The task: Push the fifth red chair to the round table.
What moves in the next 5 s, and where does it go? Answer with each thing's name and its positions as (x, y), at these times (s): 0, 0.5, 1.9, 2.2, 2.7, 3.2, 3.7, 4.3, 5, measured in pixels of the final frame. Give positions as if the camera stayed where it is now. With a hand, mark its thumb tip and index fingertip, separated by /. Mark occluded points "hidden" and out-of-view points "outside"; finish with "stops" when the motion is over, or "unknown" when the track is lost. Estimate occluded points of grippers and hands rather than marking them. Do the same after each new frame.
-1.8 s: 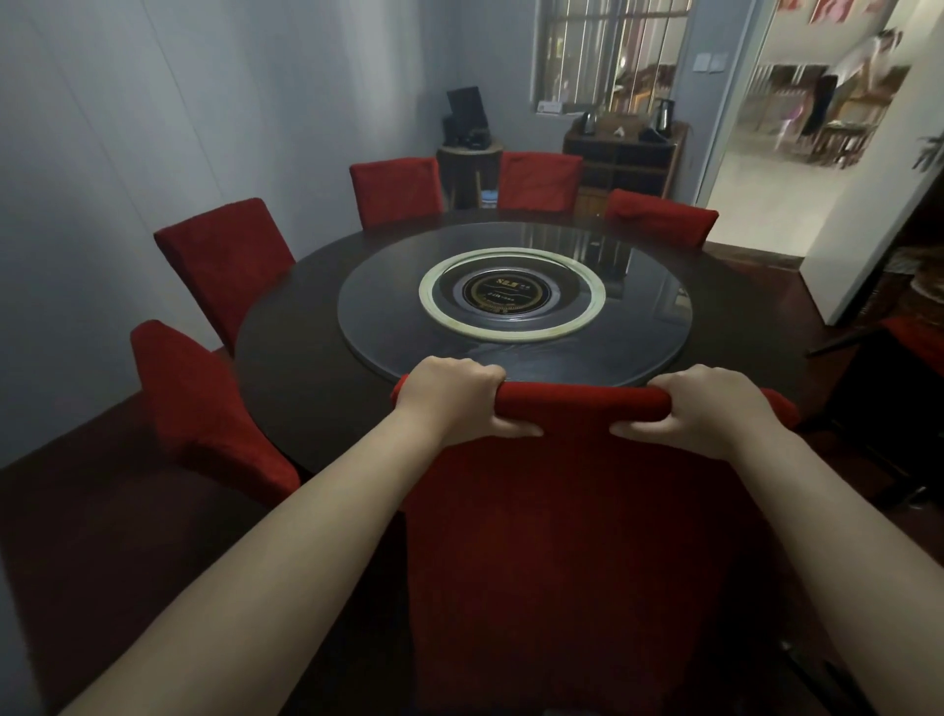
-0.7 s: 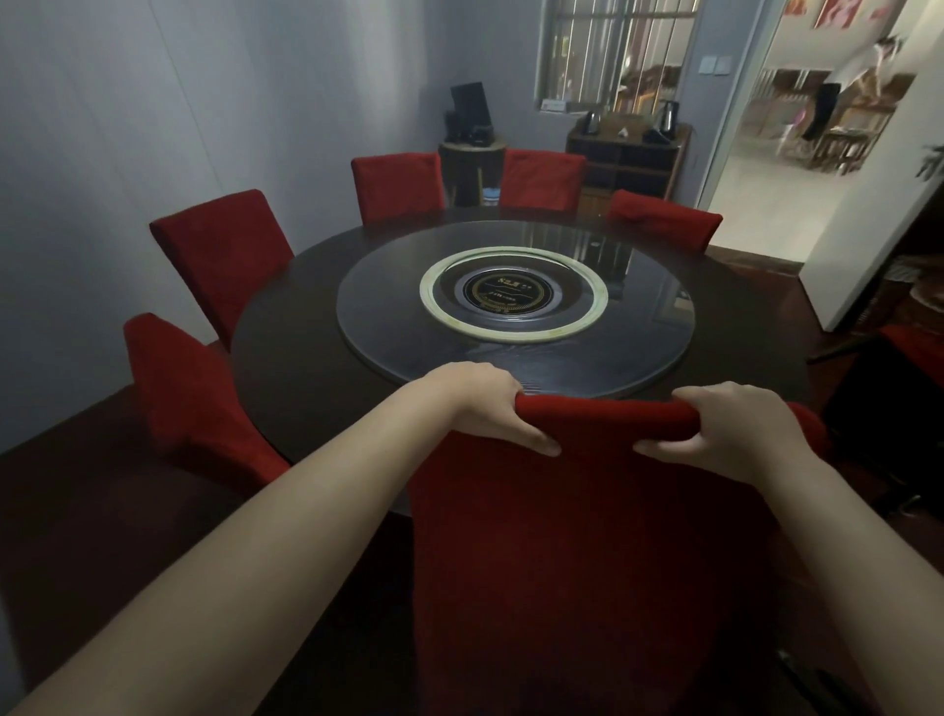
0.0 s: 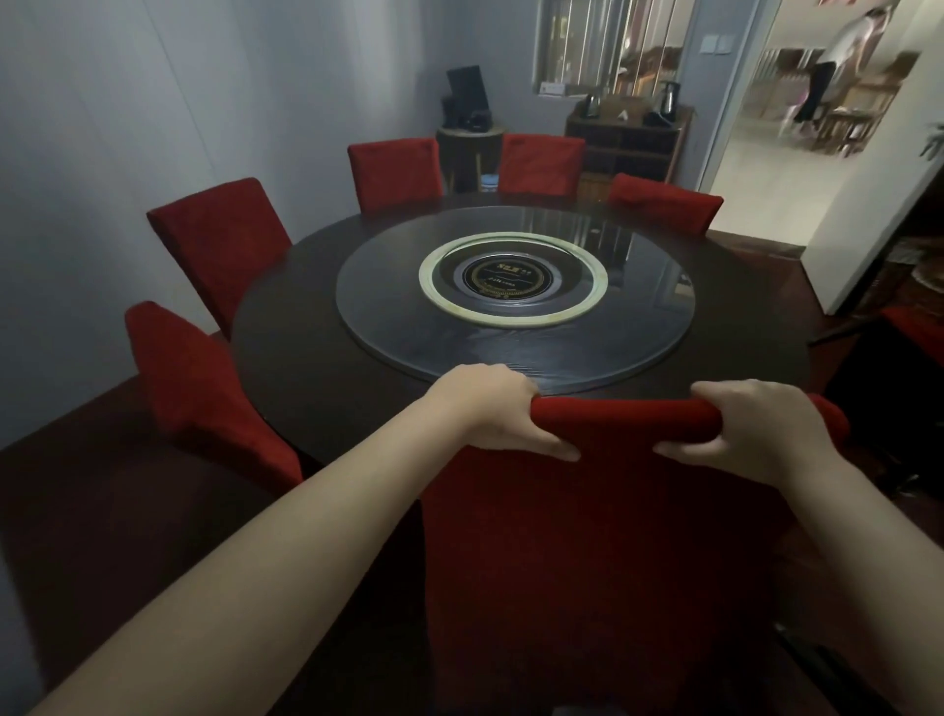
red fabric-covered chair: (602, 561) (594, 573) (606, 585) (605, 613) (571, 703) (534, 705) (539, 706) outside outside
left hand: (580, 456)/(521, 421) (547, 472)/(486, 418) (549, 473)/(481, 438) (550, 499)/(479, 462) (510, 583)/(443, 534) (472, 597)/(416, 539) (485, 592)/(419, 542) (462, 710)/(392, 639) outside
right hand: (655, 447)/(710, 426) (627, 469)/(707, 457) (635, 473)/(711, 466) (640, 498)/(719, 493) (639, 636)/(688, 566) (649, 669)/(693, 580) (653, 642)/(704, 579) outside/(696, 698) outside

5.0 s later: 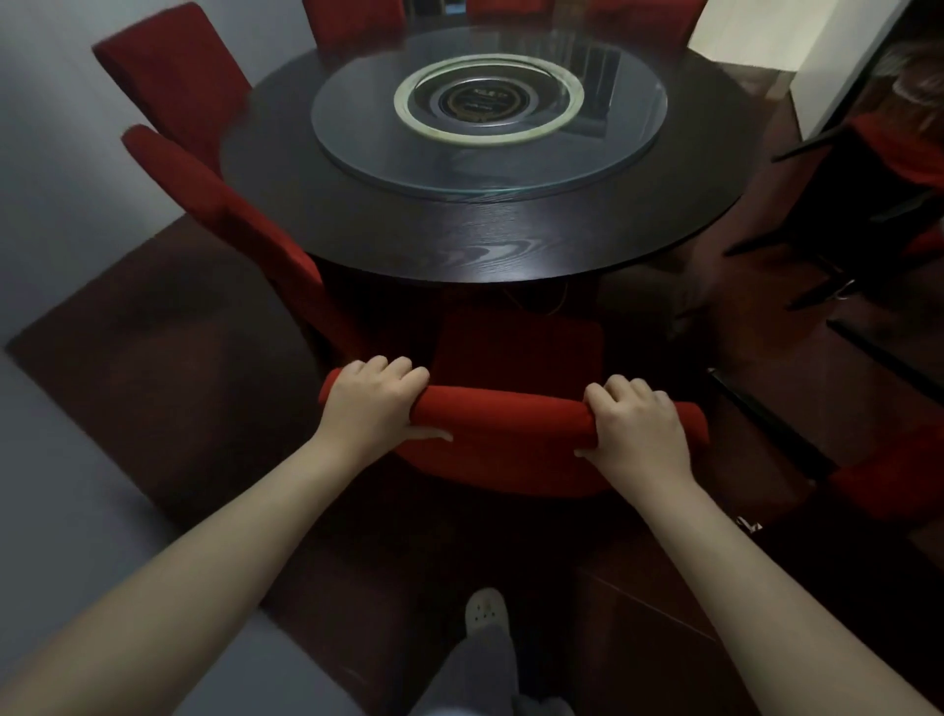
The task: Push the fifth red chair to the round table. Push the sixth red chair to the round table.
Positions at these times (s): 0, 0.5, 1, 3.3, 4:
red fabric-covered chair: (509, 440) (511, 450) (647, 394) stops
left hand: (456, 433)/(410, 392) (446, 483)/(414, 422) (451, 418)/(435, 409) outside outside
right hand: (580, 449)/(590, 404) (565, 488)/(575, 432) (520, 383)/(531, 380) outside outside

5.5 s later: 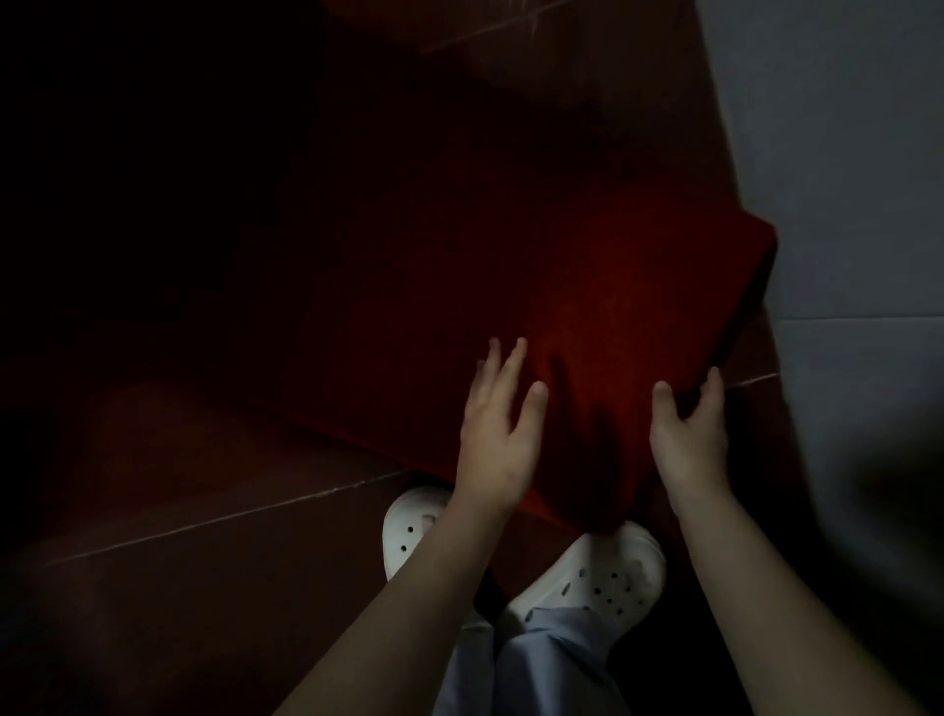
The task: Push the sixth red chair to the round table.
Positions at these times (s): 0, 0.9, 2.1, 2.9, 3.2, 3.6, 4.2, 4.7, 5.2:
red fabric-covered chair: (457, 288) (477, 277) hidden hidden hidden hidden hidden hidden hidden
left hand: (542, 378)/(521, 333) (547, 403)/(523, 355) outside/(561, 569) unknown
right hand: (662, 378)/(716, 361) (694, 375)/(675, 388) outside unknown

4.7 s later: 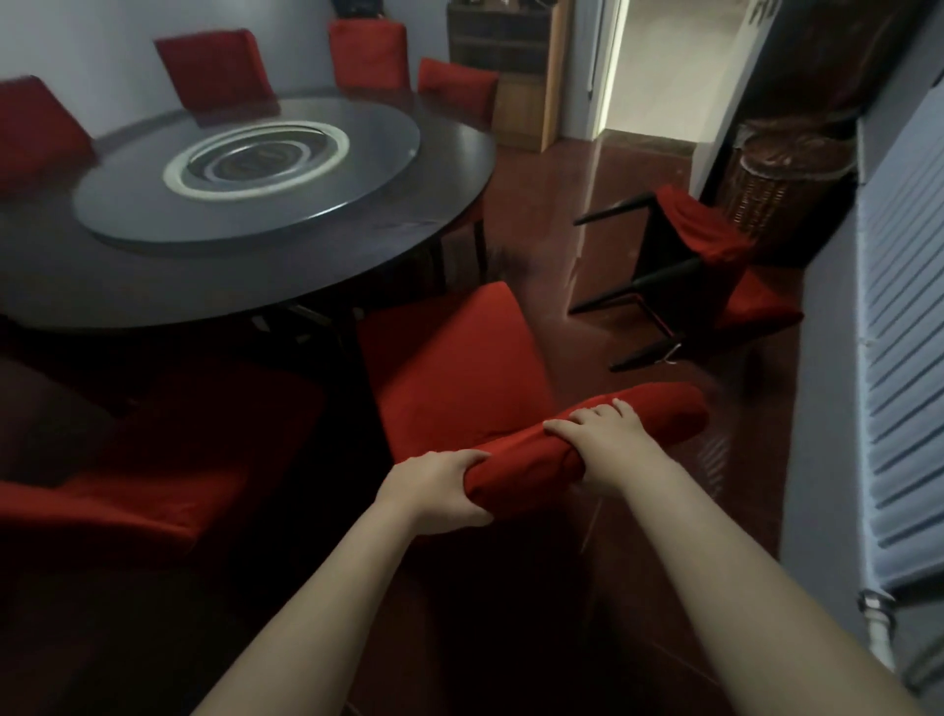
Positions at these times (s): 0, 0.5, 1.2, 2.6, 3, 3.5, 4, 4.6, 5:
red fabric-covered chair: (494, 421) (524, 398) (488, 353) (503, 320) (510, 320) (516, 314) (487, 281) (430, 210) (414, 184)
left hand: (499, 514)/(498, 448) (487, 472)/(484, 419) (460, 392)/(457, 357) (490, 328)/(451, 329) (502, 341)/(458, 344) (511, 340)/(465, 342) (469, 282)/(430, 290) (376, 164)/(342, 177) (344, 133)/(304, 143)
right hand: (566, 484)/(540, 418) (552, 442)/(530, 398) (525, 378)/(507, 342) (556, 302)/(541, 282) (563, 304)/(545, 286) (571, 304)/(550, 287) (538, 251)/(516, 243) (442, 155)/(424, 146) (406, 126)/(398, 116)

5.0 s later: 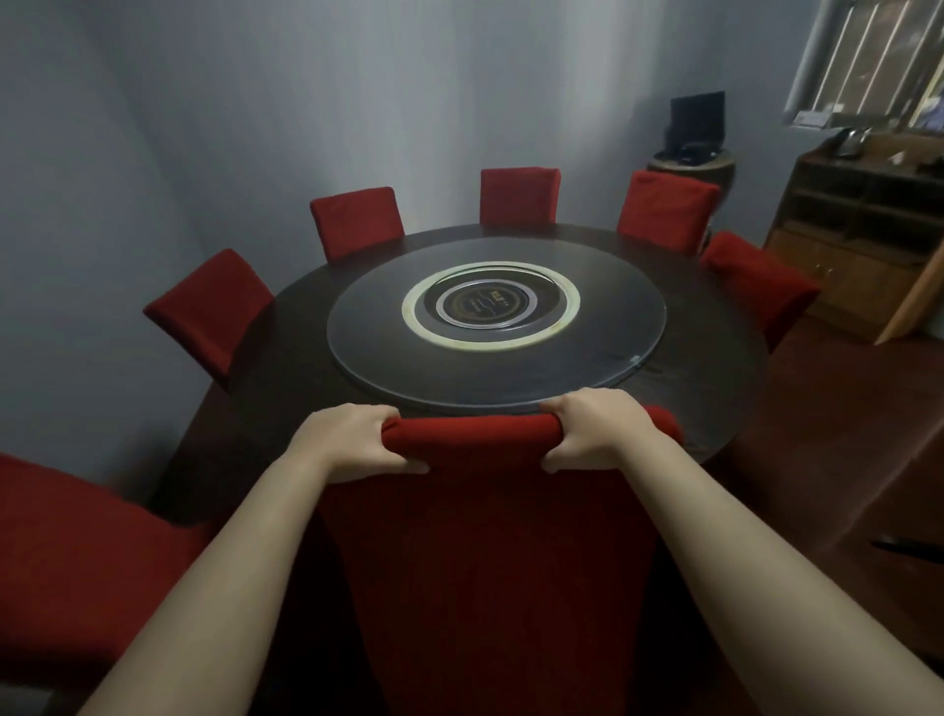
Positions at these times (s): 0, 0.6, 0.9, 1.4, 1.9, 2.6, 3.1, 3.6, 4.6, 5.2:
red fabric-covered chair: (499, 568) (507, 491) (498, 481) (497, 453) (502, 461) (539, 503) (504, 525) (528, 507) (519, 527) (494, 534)
left hand: (430, 466)/(395, 441) (439, 402)/(399, 380) (441, 392)/(396, 373) (443, 372)/(399, 357) (449, 375)/(405, 367) (496, 438)/(463, 417) (427, 470)/(389, 442) (477, 462)/(428, 438) (439, 512)/(407, 476) (418, 518)/(388, 483)
right hand: (541, 465)/(546, 433) (511, 403)/(547, 378) (508, 390)/(545, 370) (506, 369)/(537, 358) (512, 373)/(540, 362) (567, 427)/(586, 402) (506, 472)/(551, 442) (553, 453)/(582, 421) (524, 510)/(558, 475) (506, 521)/(543, 491)

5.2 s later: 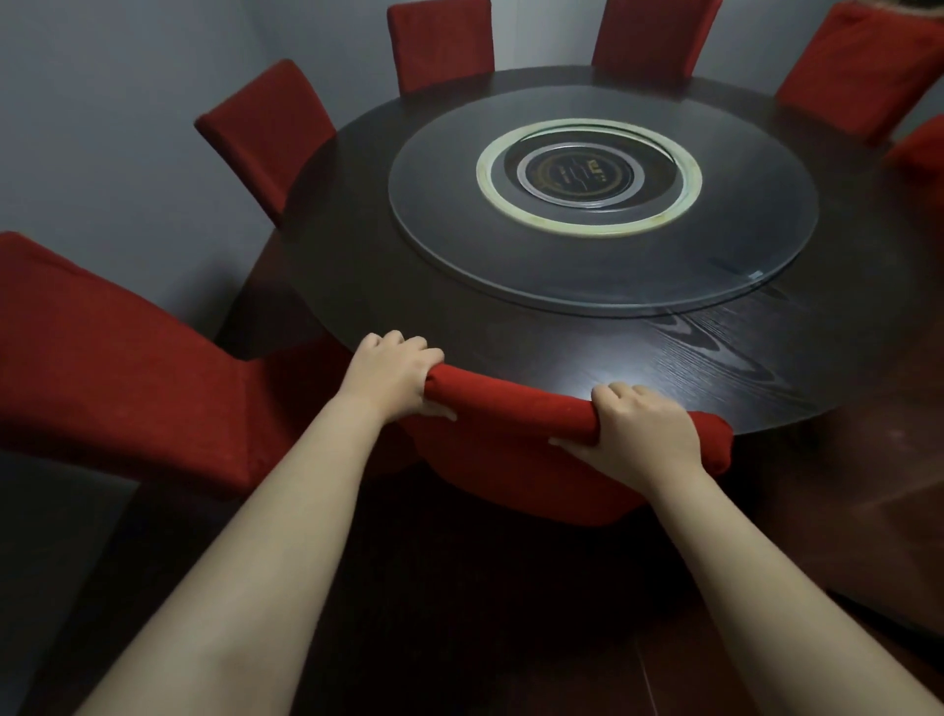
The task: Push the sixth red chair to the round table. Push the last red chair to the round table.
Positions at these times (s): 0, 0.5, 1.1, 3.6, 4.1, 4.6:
red fabric-covered chair: (538, 455) (509, 454) (494, 468) (758, 620) hidden hidden
left hand: (456, 419)/(429, 372) (438, 417)/(409, 369) (433, 423)/(412, 367) unknown
right hand: (556, 446)/(610, 424) (532, 450)/(581, 432) (534, 453)/(571, 423) unknown

